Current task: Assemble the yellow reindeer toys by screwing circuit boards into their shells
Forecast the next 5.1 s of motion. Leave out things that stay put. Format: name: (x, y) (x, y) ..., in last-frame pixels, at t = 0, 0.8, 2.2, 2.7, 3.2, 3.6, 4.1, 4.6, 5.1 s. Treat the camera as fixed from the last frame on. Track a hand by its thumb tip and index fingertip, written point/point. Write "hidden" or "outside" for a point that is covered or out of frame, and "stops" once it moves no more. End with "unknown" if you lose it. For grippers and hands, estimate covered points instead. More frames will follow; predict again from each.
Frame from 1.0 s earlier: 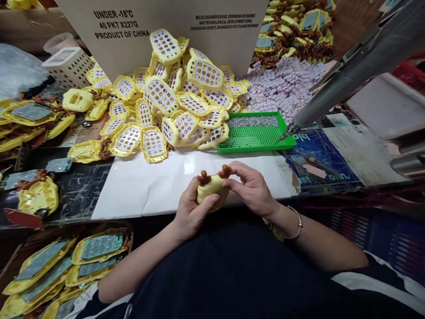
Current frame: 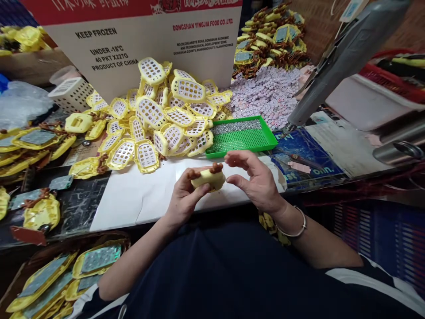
yellow reindeer toy: (209, 179) (203, 173) (225, 176) (223, 177) (223, 177) (224, 180) stops
grey electric screwdriver: (335, 60) (335, 60) (279, 80) (279, 90) (266, 95) (268, 95) (284, 79) (283, 78) (257, 94)
left hand: (211, 184)/(209, 175) (192, 173)/(190, 158) (233, 161)/(225, 162) (228, 162)/(224, 160) (227, 161)/(223, 160) (230, 162)/(225, 163) (233, 164)/(227, 164) stops
right hand: (222, 181)/(222, 158) (218, 180)/(213, 175) (246, 106)/(250, 103) (252, 107)/(254, 93) (234, 123)/(235, 110) (230, 143)/(232, 135) (251, 103)/(258, 98) (251, 104)/(259, 97) (225, 128)/(224, 112)

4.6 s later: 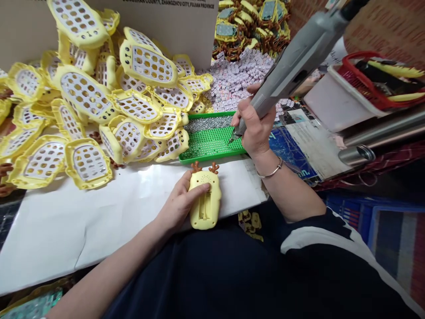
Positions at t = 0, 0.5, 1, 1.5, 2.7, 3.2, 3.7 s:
yellow reindeer toy: (205, 199) (204, 201) (203, 200) (205, 202) (192, 190) stops
grey electric screwdriver: (292, 64) (282, 92) (272, 100) hidden (307, 50) (317, 151) hidden
left hand: (216, 182)/(206, 173) (213, 183)/(207, 172) (211, 182)/(206, 173) (213, 183)/(207, 177) (196, 192)/(199, 179) (193, 190)/(196, 175) (196, 191)/(195, 172)
right hand: (241, 99)/(250, 89) (200, 154)/(201, 113) (199, 157)/(200, 118) unknown

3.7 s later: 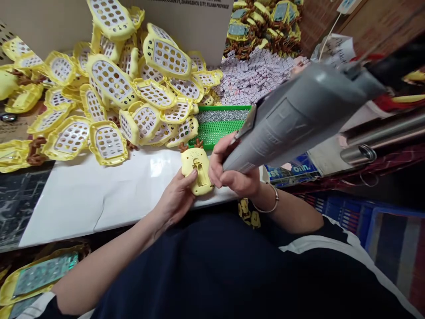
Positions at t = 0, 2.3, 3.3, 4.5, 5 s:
yellow reindeer toy: (197, 170) hidden (175, 185) (186, 194) (237, 203)
grey electric screwdriver: hidden (282, 124) (320, 93) stops

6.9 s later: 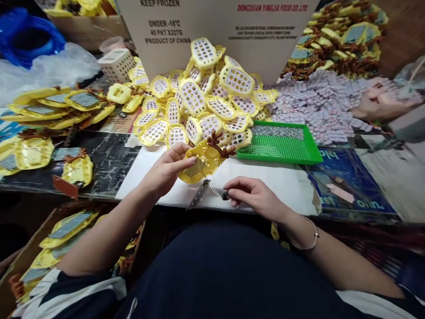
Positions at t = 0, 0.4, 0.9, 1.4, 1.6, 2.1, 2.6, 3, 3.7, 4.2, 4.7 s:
yellow reindeer back shell with antlers: (200, 163) (219, 172) (215, 174) (217, 173) (216, 173) (216, 172) (216, 172) (212, 166) stops
green circuit board with wired speaker: (199, 194) (218, 204) (212, 197) (201, 183) (200, 184) (200, 180) (200, 179) (207, 175) (247, 155) (244, 158) (238, 162)
left hand: (201, 159)/(193, 154) (215, 166)/(212, 160) (214, 204)/(214, 180) (211, 181)/(204, 166) (210, 180)/(204, 166) (209, 178)/(203, 165) (208, 176)/(202, 162) (209, 167)/(207, 156) (229, 172)/(229, 159) (226, 173)/(222, 177) (221, 178)/(220, 180)
right hand: (226, 192)/(224, 190) (246, 192)/(242, 190) (235, 174)/(229, 171) (226, 167)/(223, 168) (225, 168)/(225, 169) (230, 167)/(228, 171) (229, 163)/(229, 168) (215, 177)/(208, 173) (237, 163)/(241, 160) (243, 165)/(246, 160) (240, 169)/(237, 160)

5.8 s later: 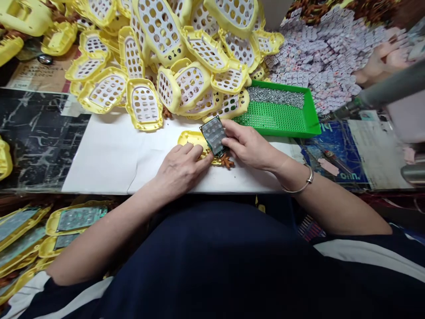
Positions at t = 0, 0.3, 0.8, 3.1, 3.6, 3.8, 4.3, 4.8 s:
grey electric screwdriver: (385, 91) (385, 91) (385, 91) outside outside outside outside (412, 75)
yellow reindeer back shell with antlers: (196, 145) (197, 145) (207, 160) (225, 164) (250, 162) (249, 162) stops
green circuit board with wired speaker: (214, 135) (207, 138) (208, 159) (225, 164) (250, 162) stops
left hand: (205, 161)/(209, 157) (204, 164)/(209, 159) (202, 169)/(193, 124) (219, 169)/(216, 175) (244, 166)/(245, 173) (243, 167)/(245, 173) (241, 168)/(244, 173) (241, 171)/(241, 175)
right hand: (223, 140)/(208, 129) (218, 141)/(208, 133) (213, 152)/(203, 148) outside outside/(392, 22) (368, 50)/(327, 44) (313, 75)/(310, 59) outside/(373, 29)

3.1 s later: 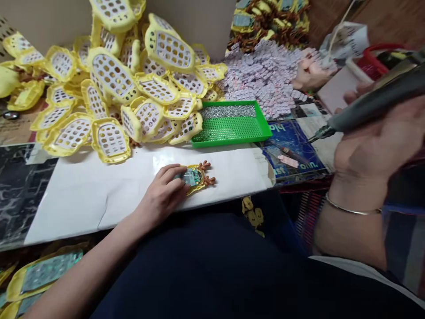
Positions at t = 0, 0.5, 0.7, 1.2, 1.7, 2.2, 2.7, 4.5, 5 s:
grey electric screwdriver: (379, 100) (354, 22) (318, 42) (312, 57) (277, 92) (280, 90) (283, 88) hidden hidden
yellow reindeer back shell with antlers: (191, 179) (214, 172) (214, 172) (214, 173) (212, 172) (212, 173) (211, 173) (196, 178) (193, 178)
green circuit board with wired speaker: (192, 178) (214, 172) (215, 172) (215, 173) (214, 172) (213, 173) (214, 173) (194, 176) (191, 177)
left hand: (186, 185)/(185, 191) (209, 177)/(211, 183) (209, 178)/(211, 183) (208, 179)/(211, 183) (209, 181)/(209, 186) (209, 181)/(210, 185) (210, 180)/(211, 185) (197, 188)/(190, 159) (196, 186)/(190, 159)
right hand: (422, 66)/(382, 73) (294, 63)/(268, 59) (264, 77)/(242, 73) (244, 94)/(241, 82) (282, 51)/(252, 68) unknown

